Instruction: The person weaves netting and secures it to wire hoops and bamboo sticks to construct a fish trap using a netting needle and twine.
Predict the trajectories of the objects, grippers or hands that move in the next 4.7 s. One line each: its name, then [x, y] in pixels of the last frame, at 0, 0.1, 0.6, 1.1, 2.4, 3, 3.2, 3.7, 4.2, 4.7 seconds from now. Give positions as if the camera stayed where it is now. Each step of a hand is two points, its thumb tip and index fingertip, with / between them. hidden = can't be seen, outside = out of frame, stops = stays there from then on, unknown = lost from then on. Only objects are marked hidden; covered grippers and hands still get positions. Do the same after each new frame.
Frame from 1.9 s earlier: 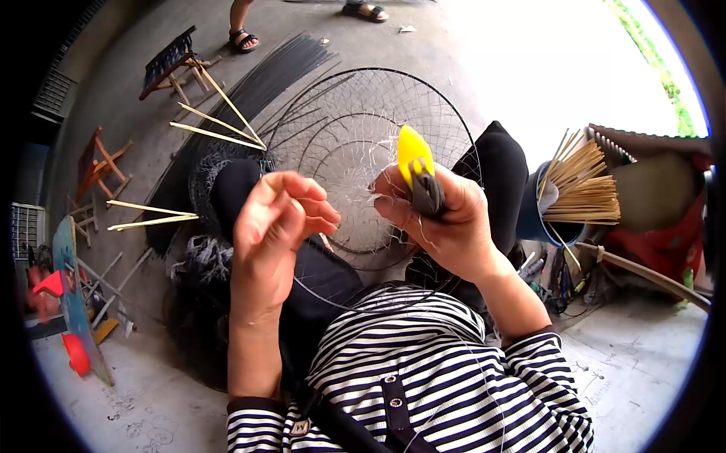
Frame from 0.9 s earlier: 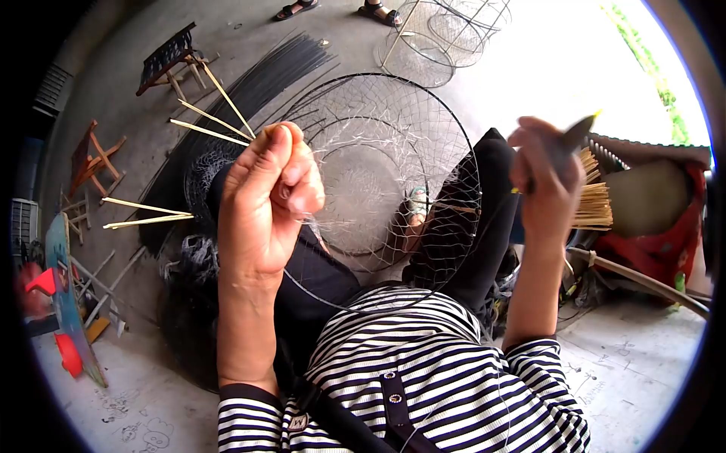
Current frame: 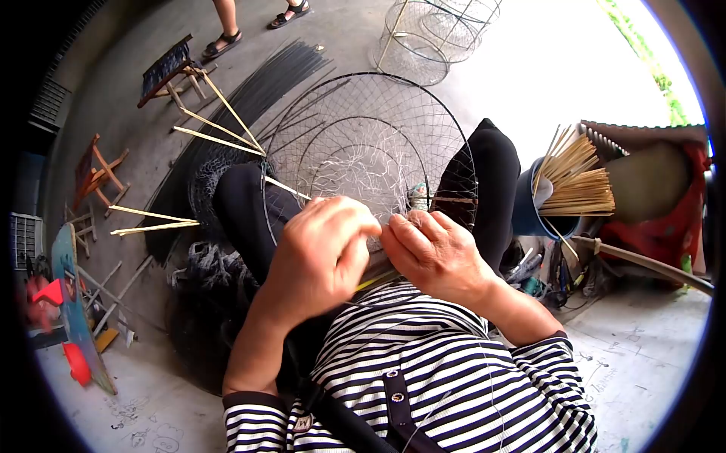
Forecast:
yellow netting needle wound with twine: [380, 277] [373, 280] [432, 282] [457, 224] [413, 188] [429, 207] [419, 206] [418, 205] [410, 215] [399, 232]
wire hoop fish trap with netting: [368, 183] [370, 183] [373, 180] [385, 181] [374, 175] [360, 178] [360, 178] [356, 178] [348, 187] [344, 197]
left hand: [369, 240]/[370, 228] [385, 243]/[371, 222] [349, 166]/[402, 168] [401, 175]/[437, 181] [377, 184]/[397, 170] [356, 203]/[372, 172] [360, 204]/[375, 172] [359, 202]/[373, 171] [337, 216]/[377, 203] [337, 233]/[382, 208]
right hand: [407, 259]/[390, 232] [400, 260]/[388, 239] [430, 267]/[414, 238] [467, 243]/[473, 221] [426, 209]/[420, 162] [457, 219]/[425, 198] [433, 214]/[418, 190] [431, 216]/[418, 189] [431, 224]/[411, 203] [432, 234]/[407, 219]

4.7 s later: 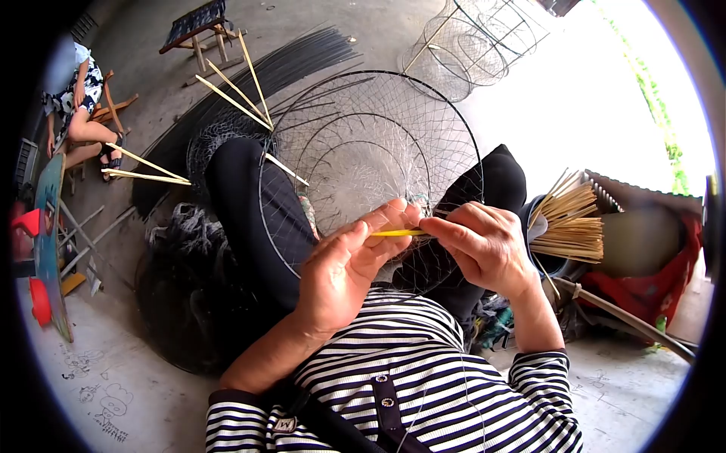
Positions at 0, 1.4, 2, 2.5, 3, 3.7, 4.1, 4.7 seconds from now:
yellow netting needle wound with twine: [413, 232] hidden [400, 138] [537, 190] [289, 91] [330, 184] stops
wire hoop fish trap with netting: [369, 183] [352, 178] [338, 164] [342, 167] [353, 168] [345, 178] [350, 180] [358, 188]
left hand: [355, 218]/[403, 204] [370, 175]/[341, 171] [324, 146]/[335, 155] [314, 147]/[326, 159] [299, 135]/[332, 132] [285, 149]/[307, 152] [373, 181]/[345, 158] [233, 153]/[242, 160]
right hand: [444, 241]/[427, 221] [336, 186]/[340, 183] [353, 151]/[346, 153] [550, 214]/[556, 212] [310, 149]/[303, 145] [344, 169]/[340, 167] [356, 174]/[357, 165] [353, 195]/[354, 189]

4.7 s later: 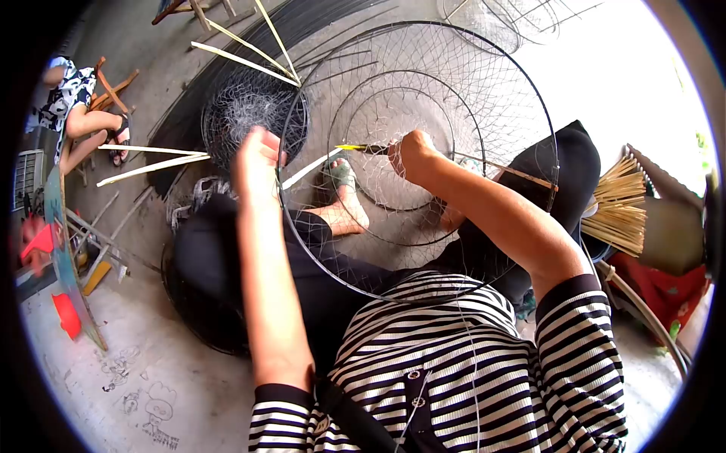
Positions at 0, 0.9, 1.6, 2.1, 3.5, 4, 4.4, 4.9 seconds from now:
yellow netting needle wound with twine: [372, 149] [322, 168] [413, 168] [469, 106] [587, 123] [595, 176] [600, 221] [587, 253]
wire hoop fish trap with netting: [411, 156] [409, 154] [424, 145] [450, 114] [462, 99] [458, 163] [519, 161] [588, 186]
left hand: [257, 127]/[269, 135] [316, 171]/[321, 163] [388, 307]/[395, 278] [532, 323]/[520, 203] [353, 104]/[292, 58] [345, 125]/[365, 103] [484, 128]/[496, 104] [612, 270]/[642, 186]
right hand: [406, 165]/[406, 157] [386, 169]/[371, 144] [467, 172]/[470, 170] [545, 164]/[543, 149] [610, 187]/[608, 184] [629, 220]/[615, 223] [623, 266]/[613, 281] [571, 314]/[554, 320]

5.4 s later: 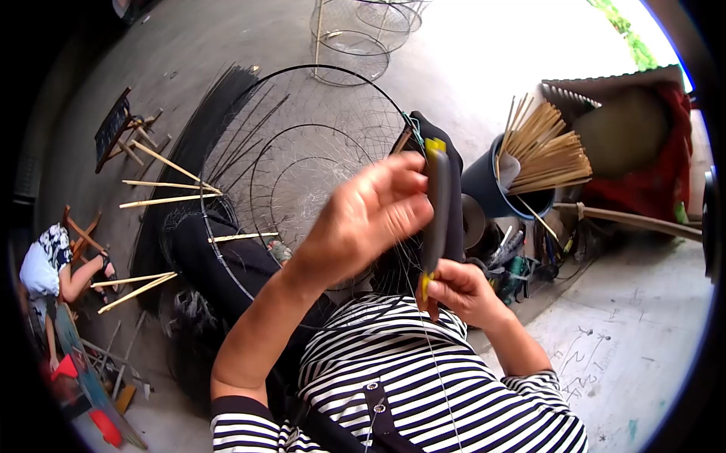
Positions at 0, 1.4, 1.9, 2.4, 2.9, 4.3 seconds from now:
yellow netting needle wound with twine: [434, 217] [658, 175] [564, 174] [257, 233] [289, 320] [348, 201]
wire hoop fish trap with netting: [314, 198] [314, 198] [314, 198] [282, 214] [272, 197] [301, 180]
left hand: [428, 206]/[424, 160] [289, 134]/[295, 107] [270, 195]/[281, 185] [224, 259]/[225, 249] [230, 262]/[259, 257] [262, 180]/[319, 175]
right hand: [425, 283]/[421, 294] [651, 168]/[646, 158] [510, 179]/[502, 173] [288, 242]/[269, 218] [321, 279]/[296, 260] [369, 217]/[373, 192]

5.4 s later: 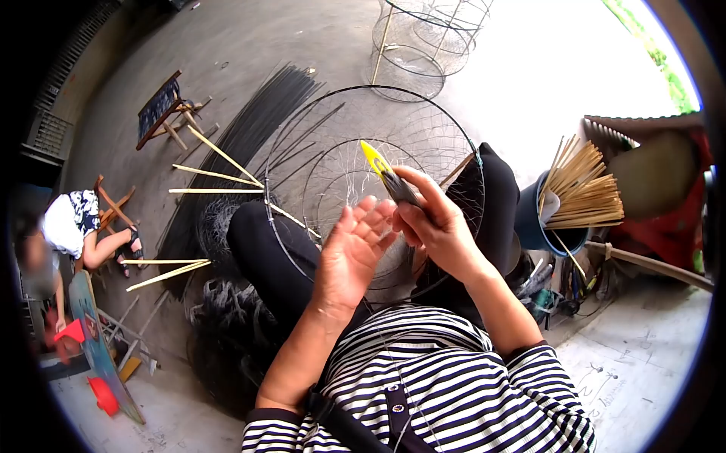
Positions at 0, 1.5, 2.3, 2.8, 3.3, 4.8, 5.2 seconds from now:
yellow netting needle wound with twine: [392, 181] [371, 221] [452, 408] [337, 185] [320, 202] [296, 262] [302, 279]
wire hoop fish trap with netting: [372, 198] [346, 206] [357, 197] [342, 194] [358, 208] [366, 217] [365, 220]
left hand: [339, 209]/[376, 201] [300, 227]/[340, 201] [340, 185]/[353, 176] [255, 184]/[287, 174] [411, 266]/[383, 231] [307, 265]/[306, 262] [304, 255]/[303, 253]
right hand: [402, 213]/[396, 179] [410, 227]/[369, 207] [413, 428]/[368, 426] [350, 187]/[346, 177] [336, 209]/[339, 207] [332, 246]/[334, 239] [314, 247]/[318, 247]

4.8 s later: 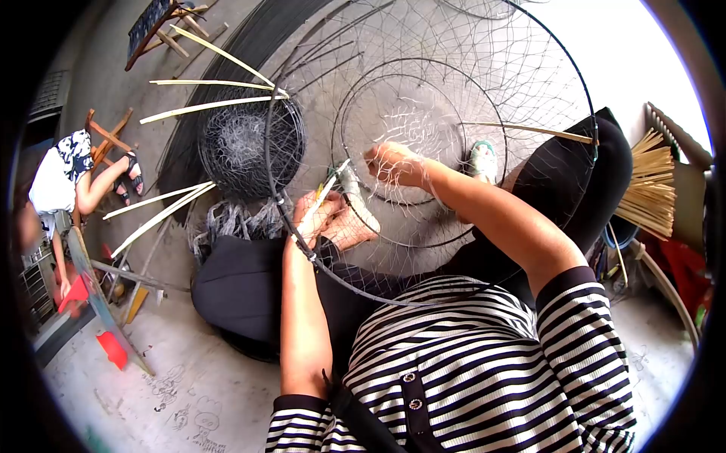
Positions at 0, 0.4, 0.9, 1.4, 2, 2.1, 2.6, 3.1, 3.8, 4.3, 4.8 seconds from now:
yellow netting needle wound with twine: [322, 195] [329, 218] [335, 217] [343, 229] [345, 209] [349, 207] [364, 213] [396, 235] [498, 335] [560, 274] [560, 238]
wire hoop fish trap with netting: [422, 147] [422, 149] [419, 149] [418, 149] [420, 157] [417, 152] [398, 101] [329, 87] [383, 134] stops
left hand: [338, 199]/[336, 194] [334, 187]/[332, 182] [332, 186]/[334, 183] [329, 189]/[329, 190] [329, 176]/[341, 179] [335, 177]/[342, 182] [352, 178]/[350, 174] [396, 192]/[399, 191] [403, 256]/[406, 258] [411, 253]/[414, 257] [416, 306]/[424, 309]
right hand: [371, 176]/[373, 168] [348, 177]/[352, 176] [344, 193]/[347, 187] [357, 184]/[358, 182] [454, 183]/[426, 192] [475, 175]/[452, 182] [355, 286]/[336, 244] [524, 125]/[516, 82] [516, 347]/[499, 337] [553, 291]/[538, 276] [563, 254]/[542, 231]

